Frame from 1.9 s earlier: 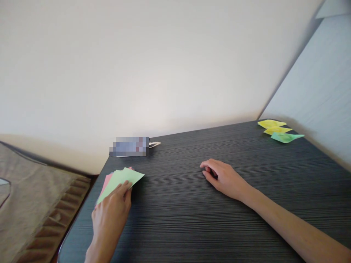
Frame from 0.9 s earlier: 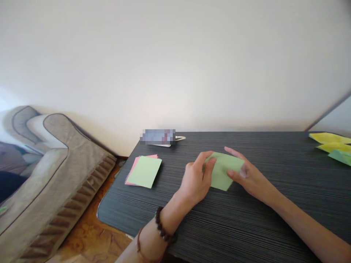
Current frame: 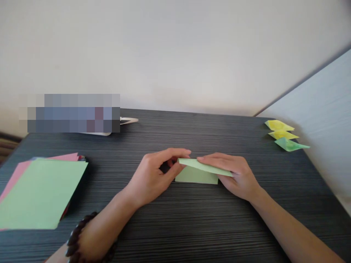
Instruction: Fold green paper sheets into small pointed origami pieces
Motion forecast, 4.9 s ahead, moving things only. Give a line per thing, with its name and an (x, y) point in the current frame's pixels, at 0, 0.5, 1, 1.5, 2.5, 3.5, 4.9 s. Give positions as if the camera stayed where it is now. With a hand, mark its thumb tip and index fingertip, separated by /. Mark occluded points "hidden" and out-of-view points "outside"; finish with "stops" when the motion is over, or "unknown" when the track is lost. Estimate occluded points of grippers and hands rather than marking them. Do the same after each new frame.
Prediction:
light green paper sheet: (199, 171) (206, 172) (201, 171) (196, 170) (198, 180) (196, 191) (196, 188)
left hand: (184, 163)/(190, 154) (187, 160)/(188, 160) (181, 164)/(186, 158) (182, 164)/(186, 159) (179, 169)/(183, 170) (179, 174)/(189, 173) (183, 178)/(188, 171)
right hand: (214, 168)/(196, 162) (218, 171)/(198, 166) (212, 174)/(192, 168) (208, 175)/(192, 164) (211, 172)/(193, 170) (214, 186)/(195, 180) (217, 187)/(194, 188)

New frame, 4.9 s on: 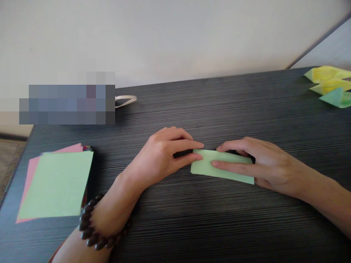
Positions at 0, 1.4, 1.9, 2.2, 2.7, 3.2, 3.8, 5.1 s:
right hand: (242, 162)/(213, 166) (239, 160)/(216, 156) stops

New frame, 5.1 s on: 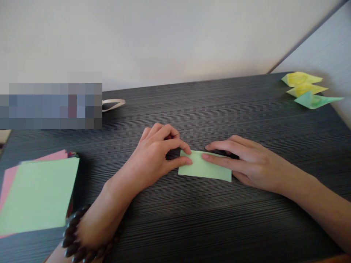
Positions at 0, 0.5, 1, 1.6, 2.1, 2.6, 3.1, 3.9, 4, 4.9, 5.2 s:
left hand: (190, 161)/(189, 153) (190, 161)/(189, 152) (190, 161)/(188, 153) (190, 161)/(186, 152) (193, 156)/(188, 160) (198, 150)/(189, 157) (190, 152)/(185, 158) (182, 152)/(178, 161) (188, 152)/(184, 157) (198, 160)/(208, 149) (199, 153)/(201, 157)
right hand: (228, 162)/(204, 158) (215, 160)/(201, 151) (211, 162)/(196, 153) (234, 161)/(215, 155) (219, 157)/(211, 153) (208, 148)/(210, 149) (218, 146)/(215, 147) (220, 146)/(217, 145) (219, 146)/(216, 145) (219, 146)/(216, 138) (222, 151)/(220, 149)

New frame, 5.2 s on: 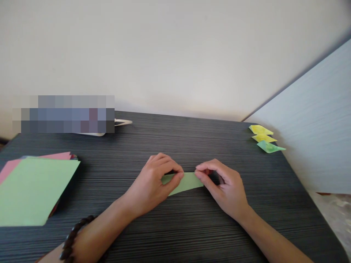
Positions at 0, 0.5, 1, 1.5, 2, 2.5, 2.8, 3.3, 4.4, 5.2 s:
left hand: (181, 173)/(182, 177) (172, 168)/(178, 168) (177, 168)/(181, 167) (184, 177)/(186, 180) (182, 179)/(184, 177) (180, 178)/(186, 172) (179, 179)/(187, 174) (179, 178)/(185, 169) stops
right hand: (198, 174)/(197, 172) (204, 171)/(203, 174) (202, 172)/(200, 176) (198, 177)/(197, 183) (195, 174)/(194, 174) (198, 186)/(189, 176) (199, 179)/(192, 171) (198, 185)/(186, 177) (199, 187)/(186, 180) (201, 188)/(187, 181)

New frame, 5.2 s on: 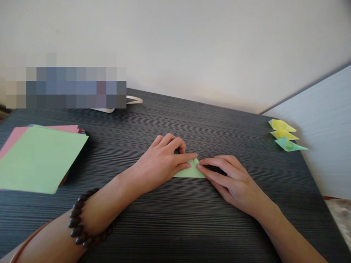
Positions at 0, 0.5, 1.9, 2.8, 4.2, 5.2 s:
light green paper sheet: (189, 169) (189, 170) (193, 168) (194, 168) (188, 175) (192, 185)
left hand: (190, 164)/(197, 156) (190, 164)/(196, 158) (196, 166)/(196, 160) (196, 166)/(196, 160) (196, 170)/(193, 163) (191, 167)/(191, 168)
right hand: (211, 177)/(197, 169) (211, 177)/(196, 170) (217, 180)/(203, 172) (222, 177)/(209, 176) (204, 170)/(200, 160) (212, 170)/(211, 173)

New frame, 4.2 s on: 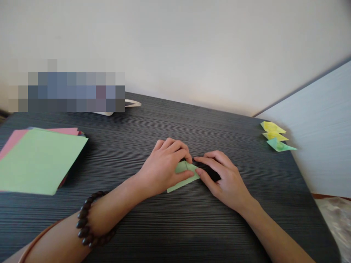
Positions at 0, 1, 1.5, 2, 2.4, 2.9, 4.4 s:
light green paper sheet: (184, 175) (188, 184) (193, 176) (190, 160) (194, 154) (194, 150) (194, 150)
left hand: (192, 171)/(190, 164) (188, 167)/(187, 168) (191, 160)/(191, 165) (183, 149)/(184, 149) (185, 162)/(190, 160) (184, 169)/(197, 162) (186, 172)/(197, 163)
right hand: (199, 170)/(196, 161) (208, 170)/(206, 173) (206, 169)/(205, 154) (201, 174)/(194, 165) (205, 164)/(200, 157) (207, 163)/(203, 162) (205, 156)/(210, 160)

